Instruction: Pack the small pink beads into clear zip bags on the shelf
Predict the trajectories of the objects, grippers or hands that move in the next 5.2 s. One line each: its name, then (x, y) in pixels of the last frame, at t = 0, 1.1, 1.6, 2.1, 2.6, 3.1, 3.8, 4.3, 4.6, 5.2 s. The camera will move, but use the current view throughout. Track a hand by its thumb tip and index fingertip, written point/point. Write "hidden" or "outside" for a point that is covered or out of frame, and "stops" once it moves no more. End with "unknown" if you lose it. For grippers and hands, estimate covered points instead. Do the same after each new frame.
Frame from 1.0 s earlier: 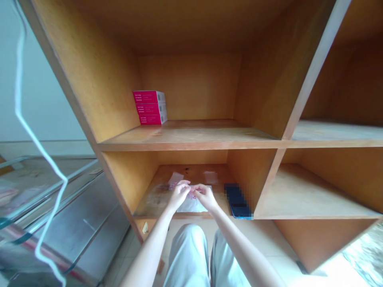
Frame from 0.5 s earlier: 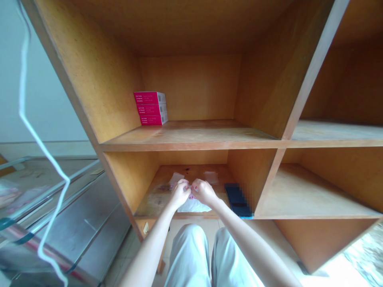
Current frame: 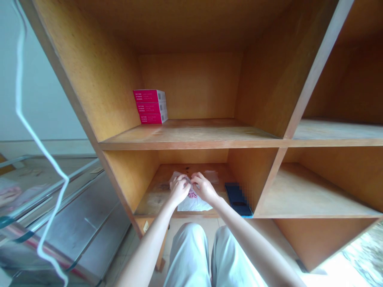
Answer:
small clear zip bag: (191, 185) (190, 189) (188, 191) (187, 192) (182, 192) stops
left hand: (188, 184)/(190, 186) (191, 191)/(191, 190) (194, 199)/(192, 182) (193, 198)/(191, 185) (186, 193)/(184, 187) stops

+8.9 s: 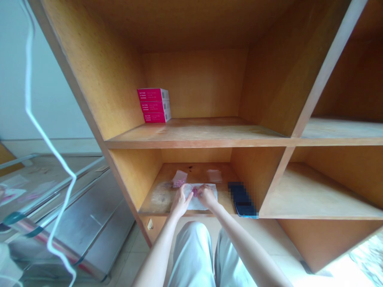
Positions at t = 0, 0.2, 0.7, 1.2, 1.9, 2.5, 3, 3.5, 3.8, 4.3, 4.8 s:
small clear zip bag: (188, 191) (188, 190) (188, 190) (188, 191) (188, 190) (188, 190) (188, 190) (190, 188) (193, 188) (194, 197) (195, 200)
left hand: (191, 194)/(186, 184) (190, 194)/(186, 184) (191, 194)/(186, 185) (191, 194)/(186, 185) (191, 194)/(187, 185) (191, 194)/(186, 184) (191, 194)/(186, 184) (194, 191)/(189, 181) (198, 191)/(191, 181) (193, 188)/(194, 191) (191, 191)/(192, 192)
right hand: (200, 194)/(197, 196) (199, 193)/(197, 196) (193, 184)/(191, 186) (199, 195)/(196, 197) (195, 183)/(193, 184) (196, 190)/(196, 192) (200, 185)/(197, 184) (199, 191)/(197, 191) (203, 188)/(200, 188) (202, 187)/(200, 192) (201, 188)/(199, 194)

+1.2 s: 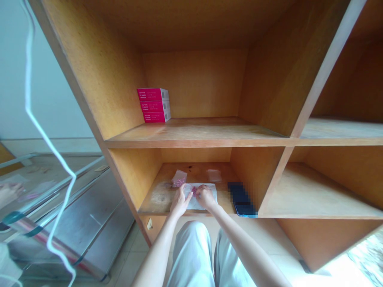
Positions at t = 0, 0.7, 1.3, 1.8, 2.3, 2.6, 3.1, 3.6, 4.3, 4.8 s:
small clear zip bag: (188, 191) (188, 190) (187, 190) (187, 190) (189, 188) (193, 187) (193, 197) (194, 200) stops
left hand: (190, 194)/(186, 184) (190, 194)/(186, 184) (190, 194)/(186, 184) (190, 193)/(186, 184) (194, 190)/(188, 181) (197, 191)/(190, 180) (192, 188)/(193, 190) (190, 190)/(192, 192) stops
right hand: (198, 195)/(196, 197) (195, 182)/(193, 184) (196, 190)/(196, 192) (199, 185)/(196, 184) (198, 191)/(196, 191) (202, 187)/(199, 188) (202, 187)/(199, 191) (200, 188)/(198, 194) (199, 189)/(197, 194) (195, 192)/(194, 192)

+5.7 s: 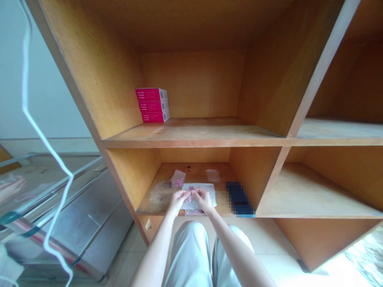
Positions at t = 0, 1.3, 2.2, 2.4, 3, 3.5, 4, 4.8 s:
small clear zip bag: (191, 203) (192, 198) (191, 193) (189, 193) (181, 176) (180, 171) (180, 175) (177, 176)
left hand: (190, 193)/(191, 196) (188, 190)/(190, 196) (198, 201)/(189, 193) (197, 198)/(187, 191) (183, 183)/(179, 176) (183, 174)/(176, 171) (184, 178)/(176, 174) (175, 189)/(172, 185)
right hand: (193, 192)/(192, 194) (198, 188)/(196, 193) (196, 187)/(194, 188) (195, 189)/(192, 188) (207, 185)/(204, 184) (207, 186)/(204, 187) (208, 186)/(204, 187) (211, 177)/(212, 173)

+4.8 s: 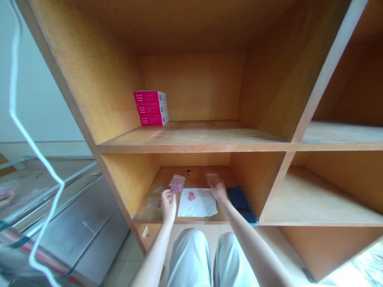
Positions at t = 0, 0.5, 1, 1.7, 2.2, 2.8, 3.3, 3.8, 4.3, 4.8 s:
small clear zip bag: (212, 178) (212, 178) (212, 178) (214, 171) (209, 170) (197, 187) (192, 193) stops
left hand: (173, 195)/(171, 191) (175, 196)/(172, 193) (175, 197)/(172, 193) (175, 197)/(172, 193) (177, 196)/(175, 193) (192, 186)/(187, 183) (190, 190)/(192, 192) (191, 190)/(191, 194) (189, 193)/(189, 196) (188, 194)/(188, 199)
right hand: (211, 182)/(212, 178) (209, 184)/(213, 180) (211, 181)/(212, 184) (217, 173)/(215, 172) (214, 172)/(213, 170) (197, 197)/(199, 197) (195, 190)/(194, 190) (194, 193)/(192, 196) (194, 196)/(192, 196) (195, 197)/(191, 196)

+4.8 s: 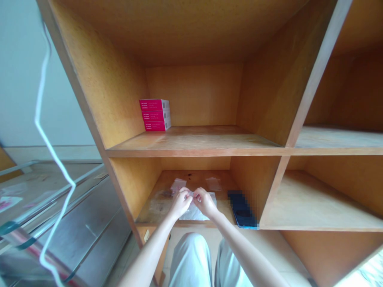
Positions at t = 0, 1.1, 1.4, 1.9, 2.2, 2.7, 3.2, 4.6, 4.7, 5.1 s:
small clear zip bag: (193, 198) (190, 201) (188, 201) (185, 199) stops
left hand: (190, 197)/(190, 202) (192, 211)/(192, 191) (193, 211)/(193, 195) (187, 200)/(186, 193) (189, 201)/(184, 192) stops
right hand: (196, 199)/(193, 199) (191, 201)/(189, 203) (190, 203)/(190, 205) (201, 198)/(198, 203) (200, 197)/(196, 202) (197, 199)/(194, 203) (198, 197)/(194, 199) (201, 191)/(200, 192) (199, 191)/(199, 192) (193, 191)/(193, 192)

